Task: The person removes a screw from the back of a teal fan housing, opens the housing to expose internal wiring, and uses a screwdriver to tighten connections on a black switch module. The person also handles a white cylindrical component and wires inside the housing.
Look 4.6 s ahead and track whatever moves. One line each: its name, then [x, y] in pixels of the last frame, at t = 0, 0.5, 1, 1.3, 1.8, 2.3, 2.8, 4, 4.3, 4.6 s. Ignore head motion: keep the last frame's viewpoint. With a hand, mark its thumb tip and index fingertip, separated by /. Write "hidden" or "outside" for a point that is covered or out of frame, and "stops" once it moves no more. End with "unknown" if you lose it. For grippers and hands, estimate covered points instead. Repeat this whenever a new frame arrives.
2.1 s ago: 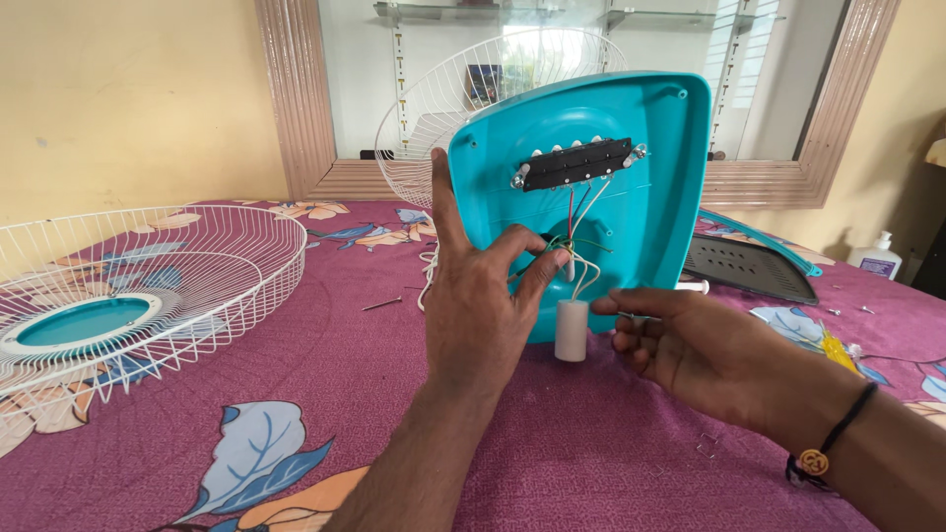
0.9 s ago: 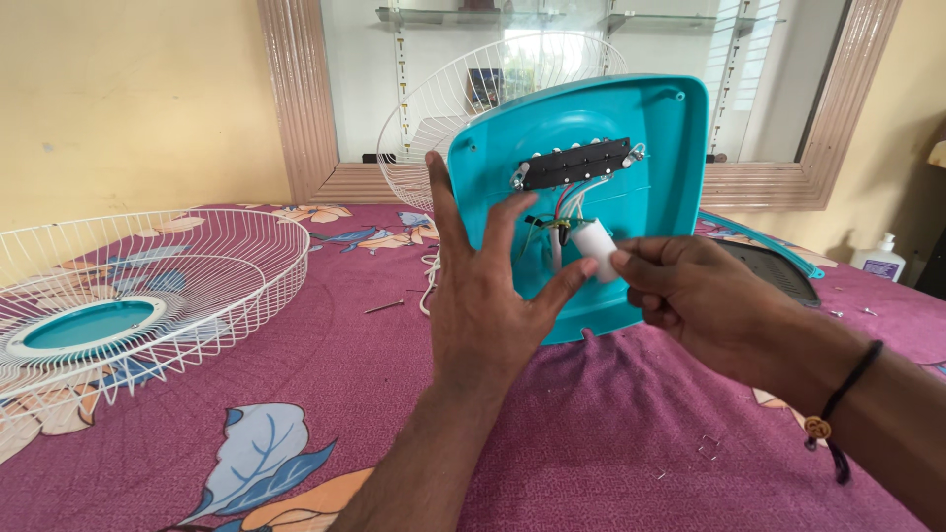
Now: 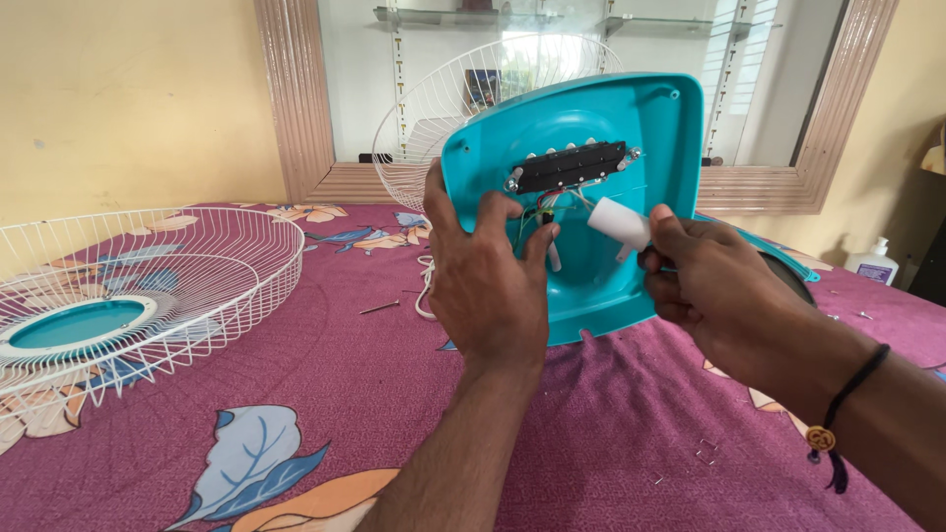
white cylindrical capacitor: [619, 223] [623, 209] [614, 214] [609, 212] [607, 204] [602, 211] [602, 213] [605, 205] stops
left hand: [557, 230]/[513, 214] [572, 215]/[557, 218] [601, 229]/[563, 219] [614, 225]/[564, 216] [600, 211]/[566, 230] [605, 220]/[560, 221] [602, 225]/[557, 224] stops
right hand: [659, 207]/[648, 252] [666, 185]/[651, 239] [650, 193]/[643, 238] [652, 188]/[635, 233] [640, 202]/[629, 220] [652, 232]/[639, 226] [700, 317]/[665, 327] [638, 245]/[637, 249] [641, 245]/[641, 245] [630, 241]/[634, 242]

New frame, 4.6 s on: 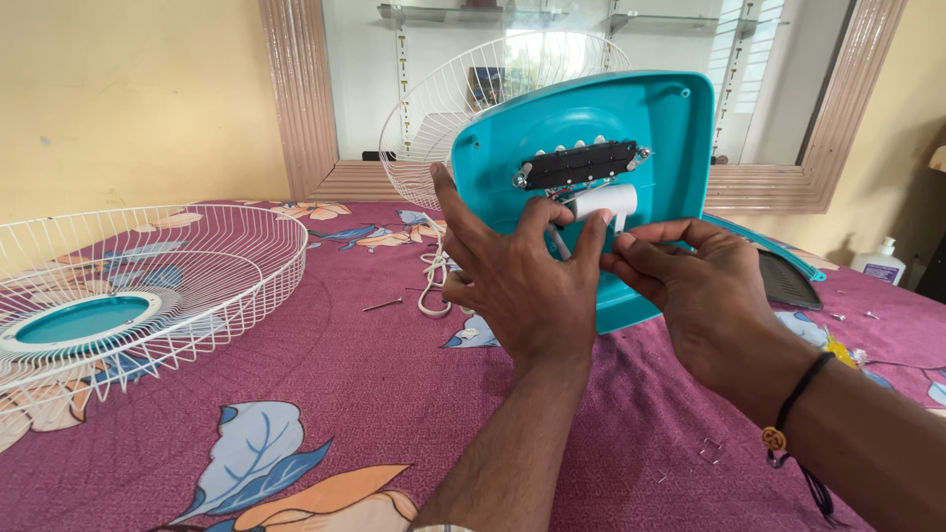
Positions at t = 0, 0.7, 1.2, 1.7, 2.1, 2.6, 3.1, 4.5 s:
left hand: [606, 218]/[559, 224] [602, 221]/[560, 227] [600, 222]/[560, 226] [595, 220]/[561, 225] [590, 218]/[563, 223] [588, 224]/[565, 223] [573, 234]/[564, 221] [580, 241]/[572, 214]

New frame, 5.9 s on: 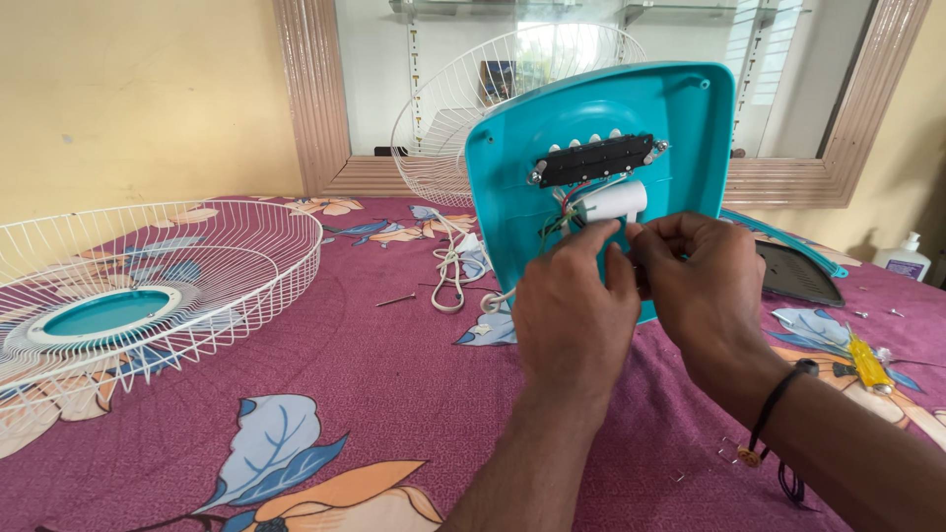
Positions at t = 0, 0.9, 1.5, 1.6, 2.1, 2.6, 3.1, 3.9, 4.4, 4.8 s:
left hand: [619, 243]/[615, 224] [618, 242]/[627, 222] [621, 255]/[630, 217] [622, 254]/[628, 216] [608, 262]/[623, 217] [615, 262]/[629, 219] [623, 262]/[619, 233] [823, 282]/[813, 272] [810, 269]/[812, 261] [771, 269]/[776, 266]
right hand: [633, 230]/[636, 246] [640, 230]/[636, 241] [632, 233]/[636, 245] [632, 233]/[631, 246] [635, 242]/[652, 229] [640, 232]/[648, 255] [682, 267]/[685, 288] [910, 304]/[914, 319] [905, 304]/[900, 305] [907, 312]/[908, 331]

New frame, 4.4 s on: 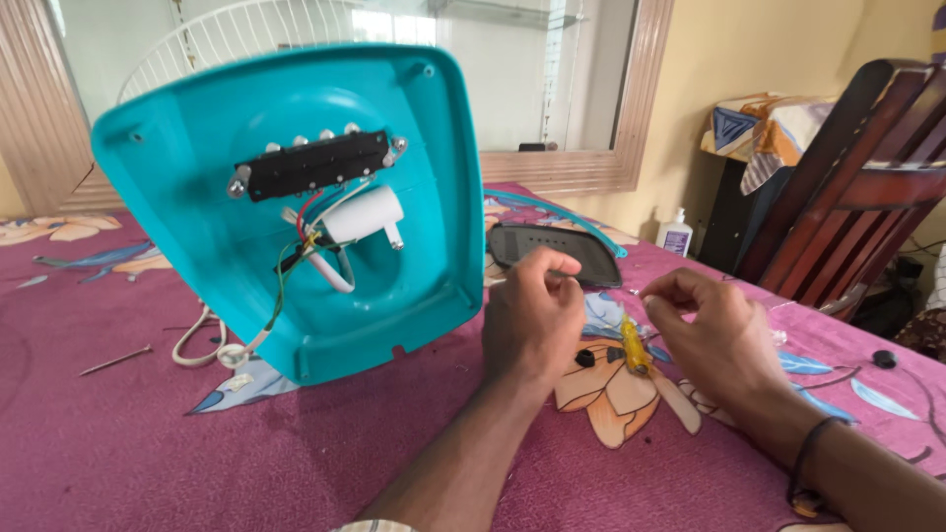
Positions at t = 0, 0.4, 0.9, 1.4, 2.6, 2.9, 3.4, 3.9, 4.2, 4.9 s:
teal fan housing: [318, 210] [318, 210] [318, 210] [318, 210] [318, 210] [318, 210] [322, 241] [335, 238] [317, 237] [318, 237]
yellow screwdriver: [633, 344] [633, 344] [620, 331] [623, 321] [536, 294] [462, 298] [419, 242] [460, 192] [440, 214] [460, 235]
left hand: [570, 279]/[573, 270] [541, 282]/[546, 277] [552, 285]/[559, 283] [544, 295]/[550, 294] [317, 215]/[330, 195] [91, 237]/[28, 193] [193, 238]/outside [241, 236]/[144, 148] [218, 213]/[215, 191] [212, 221]/[217, 208]
right hand: [652, 300]/[651, 299] [656, 306]/[662, 321] [604, 342]/[636, 315] [626, 336]/[623, 306] [532, 320]/[526, 290] [446, 330]/[443, 295] [376, 272]/[366, 215] [436, 213]/[430, 175] [402, 236]/[406, 193] [424, 253]/[430, 212]

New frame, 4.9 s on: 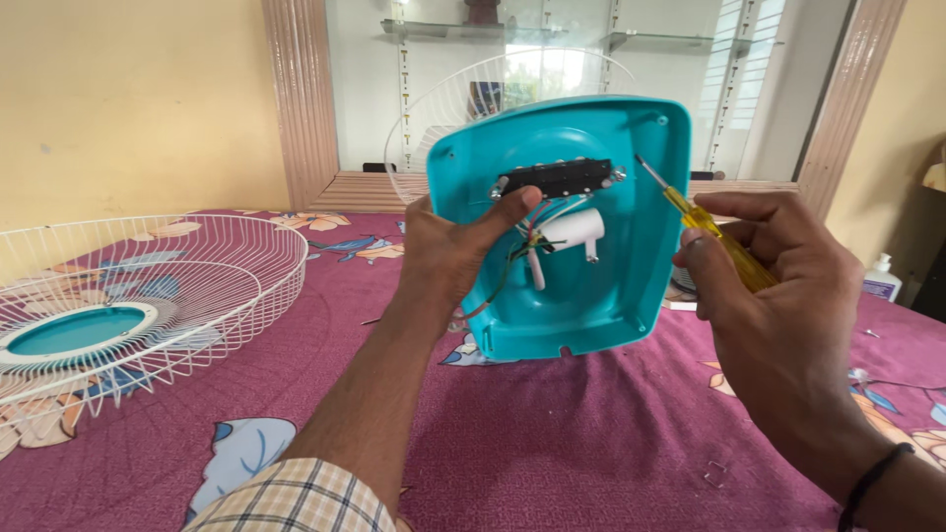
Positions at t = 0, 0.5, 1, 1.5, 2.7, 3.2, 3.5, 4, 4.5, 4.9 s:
teal fan housing: [562, 226] [561, 231] [567, 234] [572, 234] [570, 234] [572, 235] stops
yellow screwdriver: [708, 231] [723, 247] [725, 252] [722, 258] [721, 255] [718, 254] [712, 252] [709, 256] [735, 248] [738, 247]
left hand: [534, 202]/[508, 196] [541, 206]/[512, 199] [547, 209]/[517, 194] [552, 212]/[515, 191] [551, 212]/[521, 197] [551, 213]/[521, 194] [551, 212]/[529, 195] stops
right hand: [698, 238]/[704, 208] [705, 256]/[705, 225] [705, 262]/[704, 228] [708, 267]/[707, 232] [709, 263]/[726, 247] [707, 261]/[721, 244] [700, 251]/[712, 254] [732, 241]/[706, 258] [716, 261]/[732, 234] [721, 260]/[717, 226]

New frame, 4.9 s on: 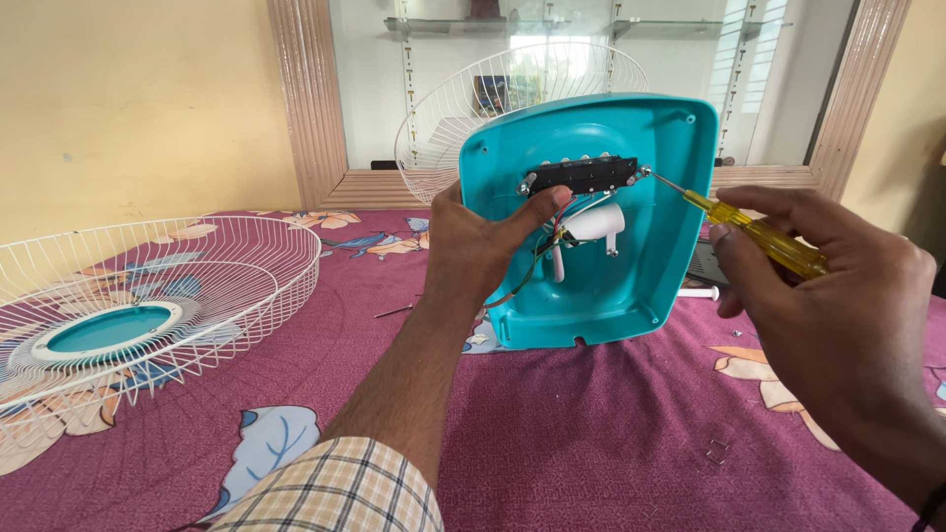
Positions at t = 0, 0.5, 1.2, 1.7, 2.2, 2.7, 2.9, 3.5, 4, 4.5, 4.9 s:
yellow screwdriver: [742, 225] [723, 228] [689, 232] [698, 231] [696, 215] [729, 228] [714, 228] [713, 221] [703, 220] [666, 225] [696, 226]
left hand: [564, 200]/[540, 187] [562, 201]/[542, 187] [546, 203]/[531, 190] [552, 218]/[507, 171] [604, 130]/[514, 7] [603, 190]/[534, 119] [603, 188]/[530, 120] [603, 184]/[531, 111] [598, 187]/[528, 120] stops
right hand: [725, 237]/[722, 204] [705, 236]/[713, 210] [705, 219]/[694, 232] [710, 221]/[710, 237] [702, 230]/[702, 219] [705, 236]/[711, 205] [691, 237]/[696, 205] [692, 223]/[696, 197] [683, 218]/[689, 203] [684, 227]/[693, 253] [718, 211]/[712, 234]

